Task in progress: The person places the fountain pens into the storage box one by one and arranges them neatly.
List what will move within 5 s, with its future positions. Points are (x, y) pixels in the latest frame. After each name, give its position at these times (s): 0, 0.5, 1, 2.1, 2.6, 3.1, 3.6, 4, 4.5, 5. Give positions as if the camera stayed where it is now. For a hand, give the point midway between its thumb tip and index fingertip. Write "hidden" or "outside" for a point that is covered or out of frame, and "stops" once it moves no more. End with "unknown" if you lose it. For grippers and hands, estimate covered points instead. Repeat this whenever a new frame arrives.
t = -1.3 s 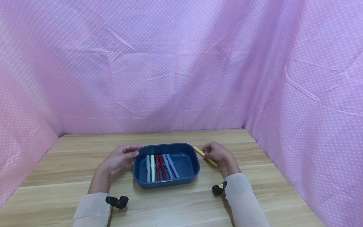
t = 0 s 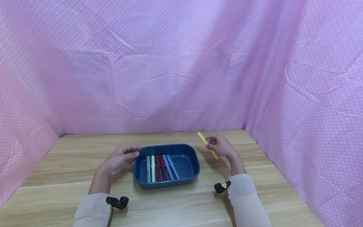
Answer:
yellow fountain pen: (208, 146) (205, 141) (195, 140) (183, 149) (180, 154) (179, 157) (178, 162) (177, 164) stops
right hand: (205, 145) (202, 139) (192, 140) (180, 148) (176, 153) (175, 156) (174, 160) (173, 163) (173, 165) (174, 166)

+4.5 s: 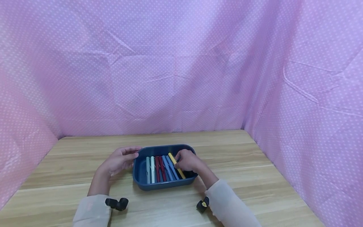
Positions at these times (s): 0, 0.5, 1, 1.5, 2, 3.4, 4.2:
right hand: (173, 166) (174, 166) (174, 167) (173, 166) (174, 164) (175, 166) (176, 157)

